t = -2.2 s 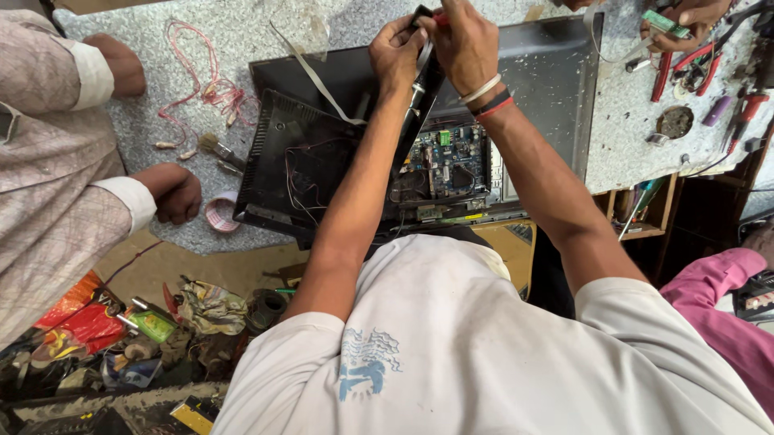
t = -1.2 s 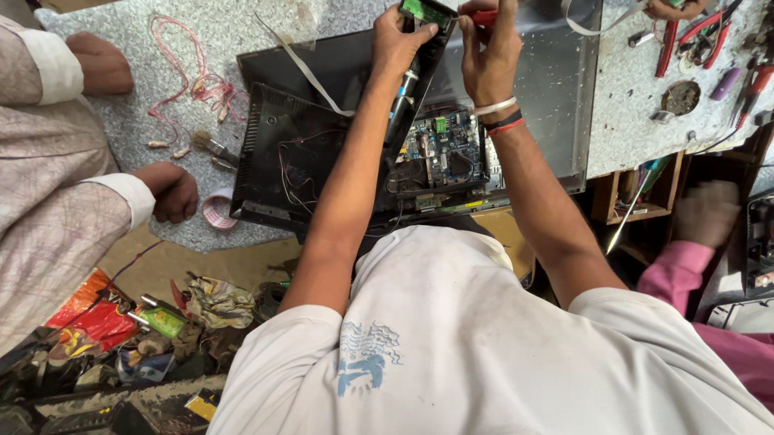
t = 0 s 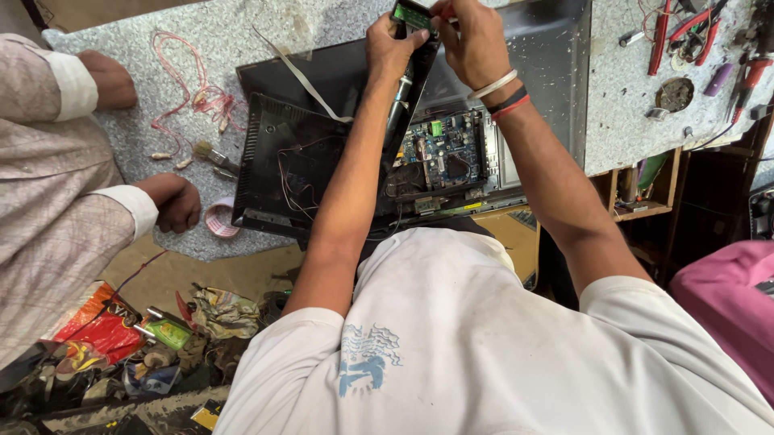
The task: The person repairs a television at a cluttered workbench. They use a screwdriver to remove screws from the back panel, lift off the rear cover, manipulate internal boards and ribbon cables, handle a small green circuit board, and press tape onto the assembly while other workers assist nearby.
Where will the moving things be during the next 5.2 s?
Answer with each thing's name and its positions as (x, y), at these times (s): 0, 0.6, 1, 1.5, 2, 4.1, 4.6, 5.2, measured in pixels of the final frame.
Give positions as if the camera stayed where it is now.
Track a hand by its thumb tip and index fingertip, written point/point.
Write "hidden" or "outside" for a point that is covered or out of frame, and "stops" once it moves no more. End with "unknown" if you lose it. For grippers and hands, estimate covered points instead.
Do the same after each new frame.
small red-handled screwdriver: (443, 17) (454, 21) (450, 22) (446, 30) (439, 32) (604, 137) stops
long black speaker bar with green circuit board: (394, 135) (394, 137) (394, 140) (385, 145) (384, 149) (360, 216) (358, 210) (358, 209)
white flat ribbon cable: (301, 80) (301, 80) (301, 80) (301, 80) (301, 80) (341, 138) (333, 172) (302, 161)
left hand: (436, 21)/(420, 2) (435, 20)/(419, 5) (435, 22)/(420, 4) (431, 17)/(421, 3) (436, 20)/(429, 10) (338, 147)/(342, 138) (355, 159)/(351, 149) (255, 207)/(253, 207)
right hand: (436, 20)/(444, 15) (443, 19)/outside (432, 22)/outside (436, 27)/outside (433, 24)/outside (370, 139)/(366, 132) (379, 172)/(380, 149) (388, 159)/(379, 142)

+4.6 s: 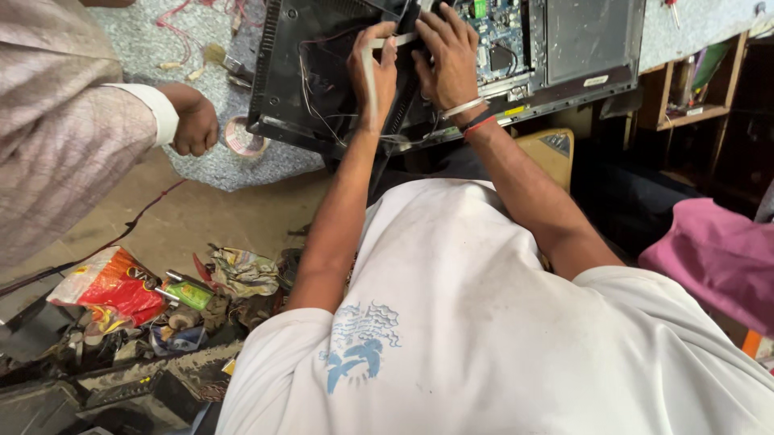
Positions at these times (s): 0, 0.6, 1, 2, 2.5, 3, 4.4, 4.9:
long black speaker bar with green circuit board: (400, 87) (402, 83) (408, 79) (456, 118) (456, 118) (456, 118) (423, 55) (421, 56)
white flat ribbon cable: (369, 48) (334, 36) (334, 36) (334, 36) (334, 36) (334, 36) (342, 30) (344, 31)
roll of white tape: (246, 137) (246, 137) (238, 151) (445, 48) outside outside (271, 149) (271, 149)
left hand: (397, 20)/(392, 7) (284, 95)/(282, 93) (248, 155)/(228, 149) (467, 87)/(446, 66) outside (521, 291)/(451, 272) outside outside
right hand: (417, 55)/(419, 21) (429, 32)/(421, 6) (432, 31)/(424, 1) (492, 64)/(499, 54) outside outside outside outside

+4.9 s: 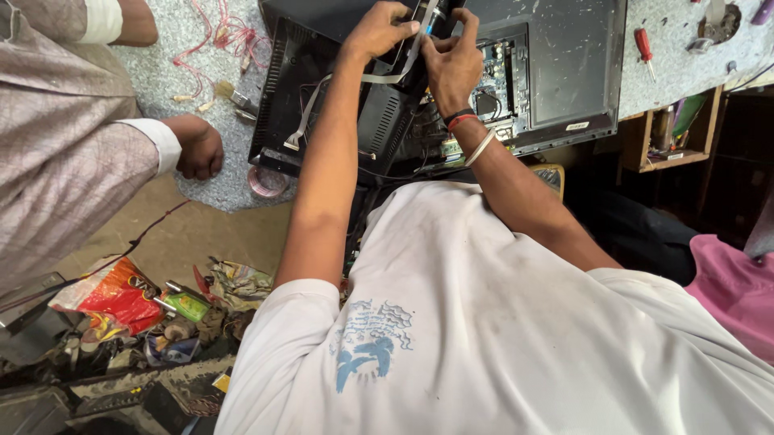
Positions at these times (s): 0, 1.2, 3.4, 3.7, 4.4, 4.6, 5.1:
long black speaker bar with green circuit board: (405, 103) (400, 108) (389, 134) (384, 132) (366, 164) stops
white flat ribbon cable: (339, 76) (320, 80) (370, 74) (336, 72) (321, 84) stops
roll of white tape: (269, 180) (269, 180) (269, 180) (269, 180) (251, 186) (329, 140) (376, 126)
left hand: (444, 16)/(433, 2) (374, 14)/(371, 4) (380, 62)/(373, 58) (321, 91)/(312, 84) (267, 196)/(259, 192) (324, 160)/(317, 152) (382, 147)/(368, 134)
right hand: (421, 29)/(458, 4) (447, 4)/outside (400, 78)/(390, 72) (393, 77)/(387, 67) (397, 110)/(391, 103) (388, 107)/(385, 93) (395, 104)/(399, 91)

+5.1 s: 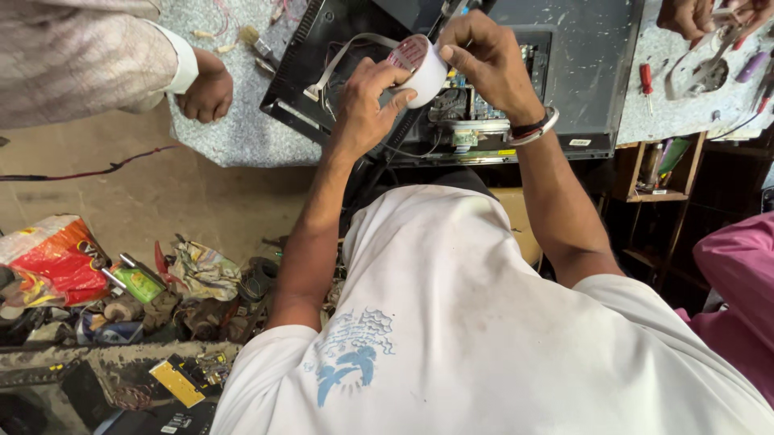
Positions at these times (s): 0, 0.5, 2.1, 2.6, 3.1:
white flat ribbon cable: (360, 36) (360, 36) (386, 42) (392, 48) (395, 48)
roll of white tape: (417, 70) (497, 325) (257, 128) stops
left hand: (416, 96)/(405, 81) (568, 335)/(505, 298) unknown
right hand: (440, 52)/(445, 41) outside (417, 46)/(423, 50) (406, 51)/(415, 52) (407, 55)/(417, 54)

